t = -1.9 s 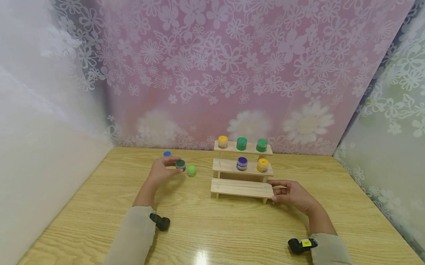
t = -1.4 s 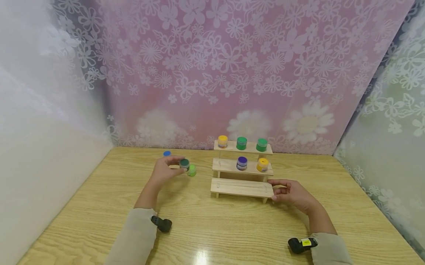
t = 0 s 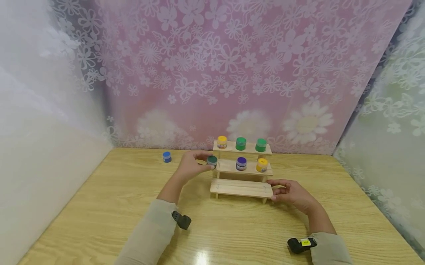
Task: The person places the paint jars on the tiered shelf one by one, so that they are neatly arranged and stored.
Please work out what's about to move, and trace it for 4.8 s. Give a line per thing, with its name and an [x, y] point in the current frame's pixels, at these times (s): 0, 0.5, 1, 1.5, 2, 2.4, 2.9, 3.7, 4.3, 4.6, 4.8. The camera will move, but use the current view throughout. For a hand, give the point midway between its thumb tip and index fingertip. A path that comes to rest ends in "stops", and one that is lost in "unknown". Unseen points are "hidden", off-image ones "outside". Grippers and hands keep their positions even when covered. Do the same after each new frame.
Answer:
dark green paint jar: [212, 161] [221, 162] stops
left hand: [219, 160] [228, 161] [229, 162] [228, 161] [224, 159] [219, 158] [211, 158] [200, 159] [195, 160] stops

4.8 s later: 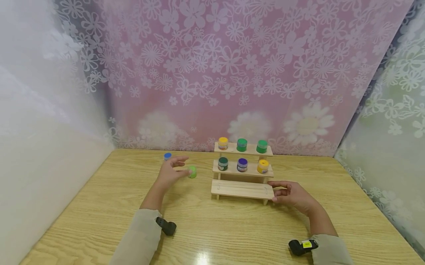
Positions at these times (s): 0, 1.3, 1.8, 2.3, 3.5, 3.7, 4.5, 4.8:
lime green paint jar: [193, 172] [192, 172] [193, 172] [189, 172] [196, 170] [198, 171] [208, 176] [212, 177]
left hand: [195, 164] [197, 170] [198, 170] [195, 170] [202, 169] [204, 170] [214, 174] [218, 175]

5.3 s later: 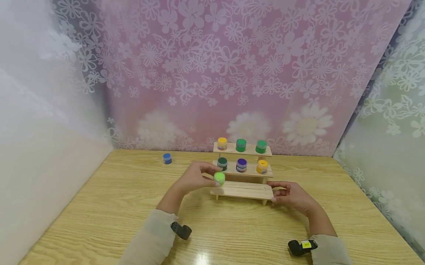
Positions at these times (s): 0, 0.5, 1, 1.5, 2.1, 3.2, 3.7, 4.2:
lime green paint jar: [220, 178] [229, 181] [241, 184] [248, 187] [252, 187] stops
left hand: [225, 177] [235, 180] [247, 183] [254, 186] [257, 186] [245, 183] [238, 180] [226, 175]

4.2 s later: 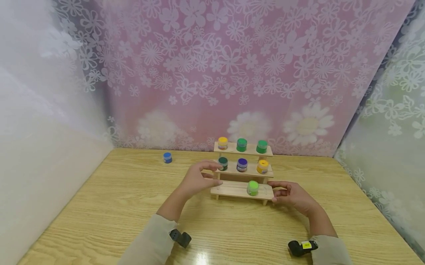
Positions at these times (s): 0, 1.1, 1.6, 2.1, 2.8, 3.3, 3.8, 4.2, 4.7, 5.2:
blue paint jar: [167, 158] [167, 158] [167, 158] [167, 158] [167, 158] [168, 157] [169, 158] [171, 161] [175, 161] [176, 162]
left hand: [227, 174] [192, 164] [182, 162] [177, 159] [173, 156] [177, 156] [176, 157] [176, 159] [180, 159] [183, 160]

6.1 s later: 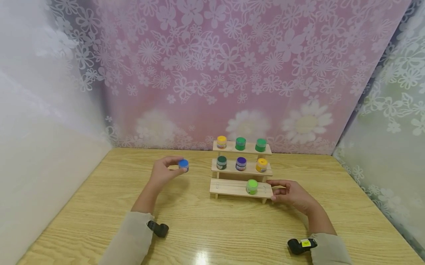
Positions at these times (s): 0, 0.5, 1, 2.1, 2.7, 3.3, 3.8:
blue paint jar: [183, 166] [192, 169] [202, 173] [225, 180] [231, 185] stops
left hand: [190, 163] [199, 167] [209, 172] [231, 179] [238, 183] [236, 182] [226, 179]

